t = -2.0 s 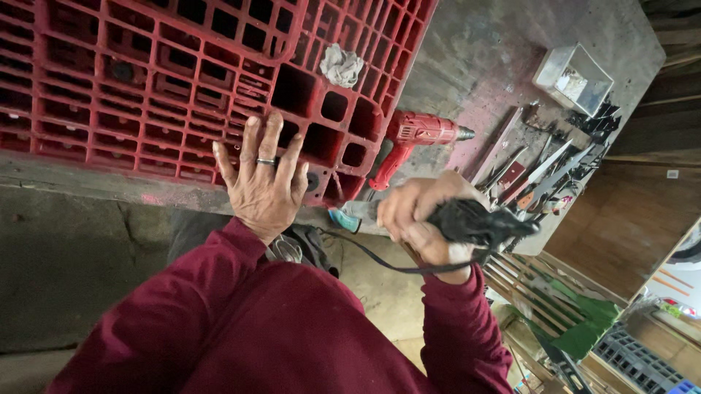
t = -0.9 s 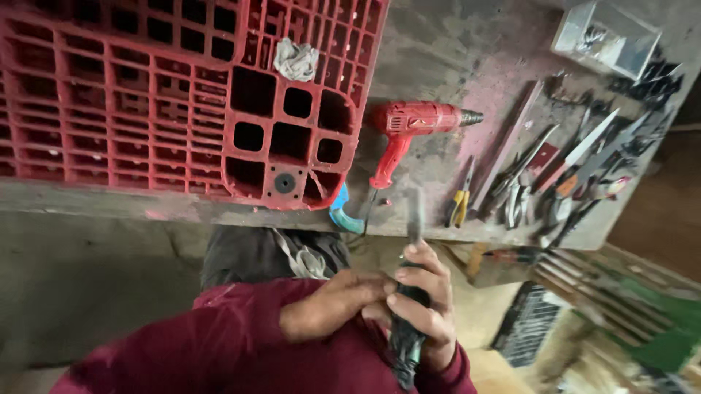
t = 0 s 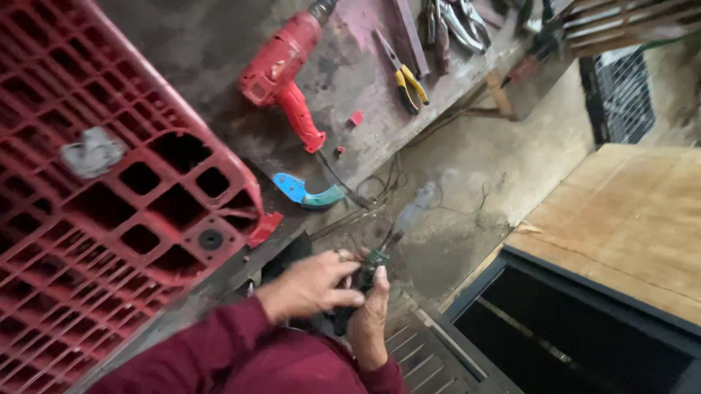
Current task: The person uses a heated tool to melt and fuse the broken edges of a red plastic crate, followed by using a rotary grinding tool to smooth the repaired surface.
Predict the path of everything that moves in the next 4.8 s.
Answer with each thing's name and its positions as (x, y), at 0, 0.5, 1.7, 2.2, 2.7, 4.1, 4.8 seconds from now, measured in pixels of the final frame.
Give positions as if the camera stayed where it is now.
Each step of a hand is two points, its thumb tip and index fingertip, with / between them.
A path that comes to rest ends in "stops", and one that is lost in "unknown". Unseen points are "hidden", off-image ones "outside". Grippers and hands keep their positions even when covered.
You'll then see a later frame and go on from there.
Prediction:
soldering iron with green and black handle: (378, 257) (381, 217) (293, 281) (288, 278) (287, 277) (262, 292) (218, 268)
small red plastic scrap: (340, 151) (326, 140) hidden (240, 186) (244, 187) (180, 162) (179, 159)
left hand: (354, 296)/(354, 273) (340, 156)/(340, 157) (234, 272)/(237, 268) (215, 188)/(219, 183) (233, 188)/(229, 188) (176, 161)/(168, 162) (175, 158)/(167, 159)
right hand: (382, 267)/(360, 251) (382, 228)/(369, 230) (289, 307)/(291, 288) (281, 312)/(289, 291) (279, 310)/(286, 288) (254, 328)/(257, 314) (199, 313)/(202, 288)

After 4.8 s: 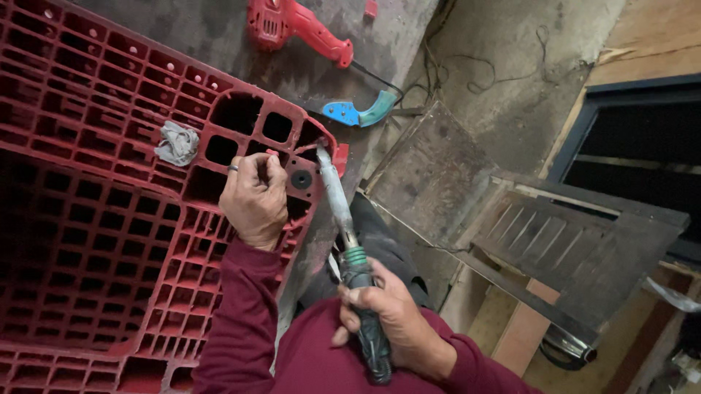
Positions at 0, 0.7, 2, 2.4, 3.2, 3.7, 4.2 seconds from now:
soldering iron with green and black handle: (352, 246) (337, 250) (345, 263) (347, 266) (337, 266) (334, 273) (329, 271)
small red plastic scrap: (272, 153) (293, 160) (328, 156) stops
small flat dark metal strip: (407, 112) (407, 112) (407, 112) (407, 112) (407, 112) (383, 121) (361, 132)
left hand: (275, 155)/(268, 159) (292, 161)/(288, 157) (364, 324)/(320, 273) (362, 330)/(327, 279) (343, 327)/(312, 276) (340, 343)/(312, 285) (335, 338)/(303, 283)
right hand: (353, 292)/(344, 268) (338, 277)/(320, 271) (383, 170)/(367, 150) (387, 168)/(364, 147) (430, 179)/(435, 160) (362, 130)/(365, 122) (345, 144)/(348, 139)

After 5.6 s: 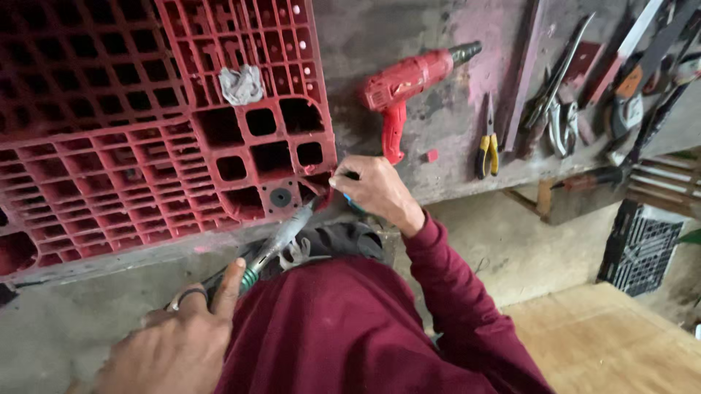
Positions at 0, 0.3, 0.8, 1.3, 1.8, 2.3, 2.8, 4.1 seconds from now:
soldering iron with green and black handle: (254, 269) (238, 266) (249, 265) (254, 267) (256, 258) (262, 263) (253, 262) (282, 246)
left hand: (195, 310)/(226, 265) (195, 329)/(203, 276) (219, 329)/(213, 268) (220, 326)/(220, 270) (208, 291)/(219, 244) (212, 296)/(234, 252) (183, 306)/(222, 254) (252, 288)/(236, 300)

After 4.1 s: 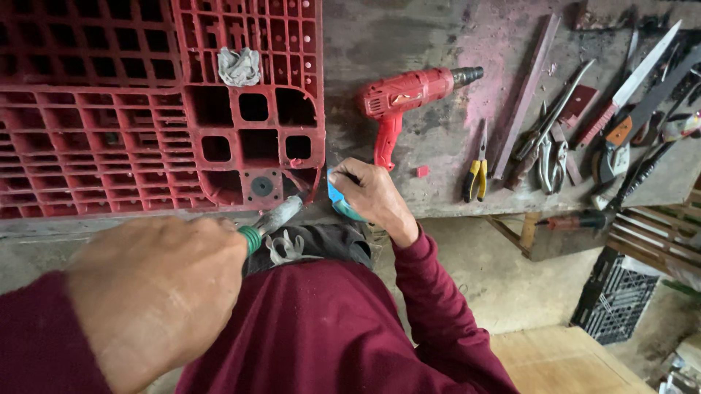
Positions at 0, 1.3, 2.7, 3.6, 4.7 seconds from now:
soldering iron with green and black handle: (254, 233) (253, 228) (248, 230) (256, 222) (282, 232)
small flat dark metal strip: (348, 177) (365, 193) (393, 231) stops
left hand: (213, 271)/(195, 281) (232, 231)/(187, 271) (201, 277)/(219, 217) (205, 274)/(223, 202) (229, 323)/(241, 277)
right hand: (333, 179)/(334, 184) (351, 189)/(353, 186) (308, 257)/(306, 255) (283, 266)/(278, 266) (271, 262)/(247, 254)

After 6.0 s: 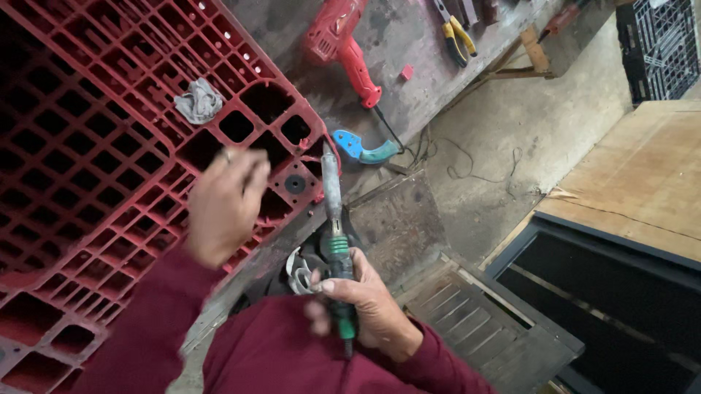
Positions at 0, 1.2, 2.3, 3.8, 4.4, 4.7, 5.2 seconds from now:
soldering iron with green and black handle: (337, 239) (343, 232) (352, 231) (359, 230) (392, 230) (378, 237) (329, 243)
left hand: (263, 167)/(261, 159) (310, 114)/(315, 71) (271, 104)/(270, 80) (273, 106)/(273, 82) (272, 101)/(273, 80) (271, 94)/(270, 74) (267, 95)/(267, 78)
right hand: (328, 284)/(332, 260) (354, 279)/(359, 242) (358, 276)/(367, 242) (367, 269)/(373, 234) (393, 275)/(397, 244) (389, 274)/(376, 261) (344, 276)/(319, 276)

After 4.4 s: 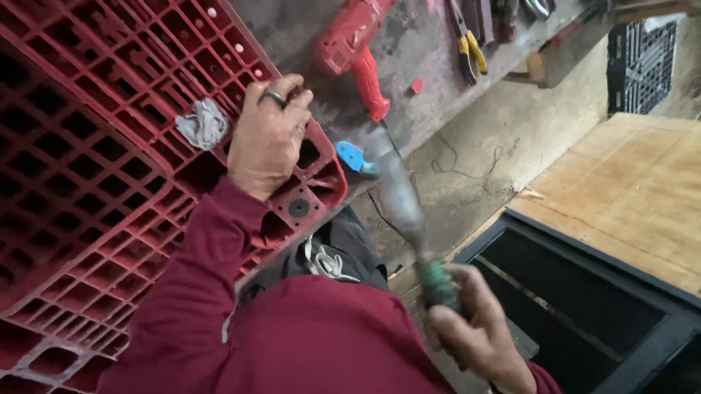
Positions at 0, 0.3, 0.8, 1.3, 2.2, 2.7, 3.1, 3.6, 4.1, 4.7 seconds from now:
soldering iron with green and black handle: (425, 260) (410, 266) (356, 268) (348, 270) (391, 254) (394, 232) (391, 228) (417, 260) (413, 250) (408, 248)
left hand: (306, 116)/(310, 94) (306, 109)/(308, 88) (302, 111)/(305, 92) (296, 110)/(298, 92) (299, 110)/(301, 87) (299, 106)/(299, 81) stops
right hand: (429, 310)/(428, 273) (425, 309)/(404, 288) (373, 303)/(345, 301) (369, 295)/(337, 303) (406, 310)/(414, 247) (423, 283)/(411, 223) (422, 283)/(409, 222) (439, 313)/(424, 259) (458, 302)/(415, 247) (430, 293)/(417, 236)

